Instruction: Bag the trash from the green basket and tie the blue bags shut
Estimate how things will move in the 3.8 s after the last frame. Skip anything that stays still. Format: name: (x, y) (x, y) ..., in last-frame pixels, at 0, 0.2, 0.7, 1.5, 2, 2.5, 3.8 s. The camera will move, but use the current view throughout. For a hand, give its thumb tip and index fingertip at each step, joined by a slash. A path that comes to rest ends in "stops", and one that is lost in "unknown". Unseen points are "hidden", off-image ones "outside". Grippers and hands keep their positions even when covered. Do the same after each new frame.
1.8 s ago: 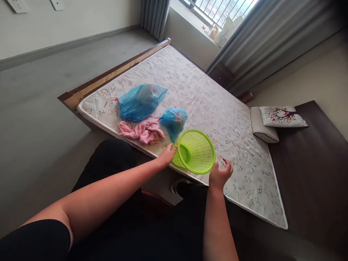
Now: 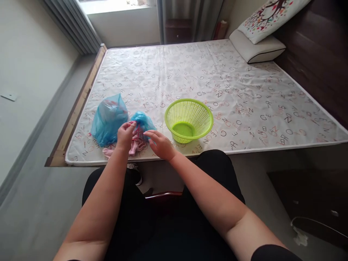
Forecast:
left hand: (137, 123)/(132, 128) (136, 127)/(134, 131) (140, 125)/(138, 125) (148, 127)/(145, 128) (140, 120)/(137, 122) (144, 126)/(140, 127) (149, 127)/(146, 130)
right hand: (150, 141)/(141, 135) (145, 134)/(141, 121) (152, 123)/(152, 123) (148, 129)/(152, 128) (150, 130)/(151, 129) (145, 129)/(151, 131) (152, 128)/(152, 129)

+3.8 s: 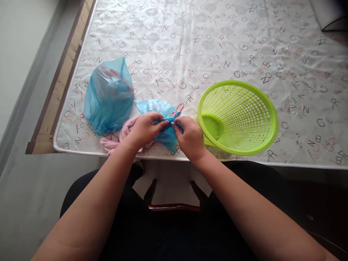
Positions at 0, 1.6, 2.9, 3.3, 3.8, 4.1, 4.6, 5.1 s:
left hand: (169, 121)/(163, 125) (165, 127)/(165, 120) (145, 98)/(146, 103) (110, 88)/(126, 95) (132, 90)/(146, 103) (158, 118)/(156, 101) (147, 100)/(143, 103) (134, 96)/(128, 96)
right hand: (174, 124)/(172, 124) (183, 119)/(179, 120) (167, 133)/(162, 115) (171, 123)/(171, 128) (173, 124)/(175, 123) (163, 134)/(153, 137) (172, 132)/(171, 121) (158, 142)/(167, 149)

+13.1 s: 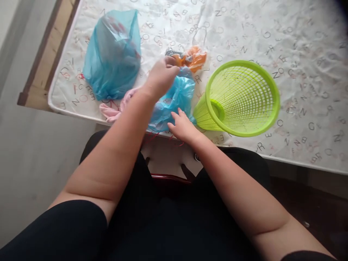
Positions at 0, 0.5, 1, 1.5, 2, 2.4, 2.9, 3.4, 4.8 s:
small blue drawstring bag: (173, 102) (178, 114) stops
large blue drawstring bag: (113, 56) (113, 56) (118, 48) (125, 38) (147, 60) (163, 68) (158, 67) stops
left hand: (176, 71)/(175, 65) (142, 108)/(134, 94) unknown
right hand: (169, 124)/(171, 113) (166, 122)/(167, 112) (168, 123)/(168, 114) (168, 119)/(167, 111) (173, 94)/(169, 92) (177, 88)/(178, 88) (180, 92)/(184, 90) (182, 91)/(186, 89) (188, 91)/(192, 90)

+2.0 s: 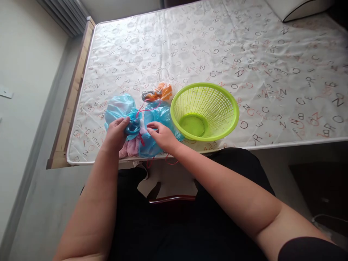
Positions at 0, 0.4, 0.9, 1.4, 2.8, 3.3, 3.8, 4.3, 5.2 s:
large blue drawstring bag: (122, 114) (134, 114) (132, 113) stops
left hand: (131, 116)/(131, 122) (148, 122)/(141, 127) (143, 123)/(140, 123) (155, 127)/(153, 125) (153, 128)/(153, 125) (153, 126)/(153, 126) (153, 126)/(154, 130) (152, 126)/(154, 125) (150, 124)/(151, 123)
right hand: (147, 128)/(145, 127) (149, 122)/(153, 120) (154, 123)/(158, 120) (155, 123)/(158, 119) (160, 120)/(164, 118) (156, 123)/(161, 118) (153, 124)/(159, 116) (156, 123)/(161, 121) (153, 126)/(156, 126)

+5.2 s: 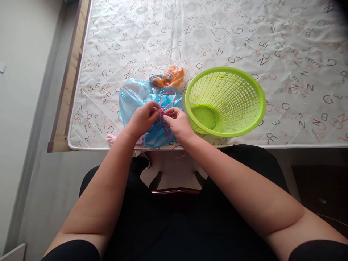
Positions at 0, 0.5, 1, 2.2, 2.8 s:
left hand: (159, 113)/(159, 111) (163, 116)/(163, 116) (157, 113)/(156, 115) (149, 102)/(151, 91) (148, 109)/(151, 103)

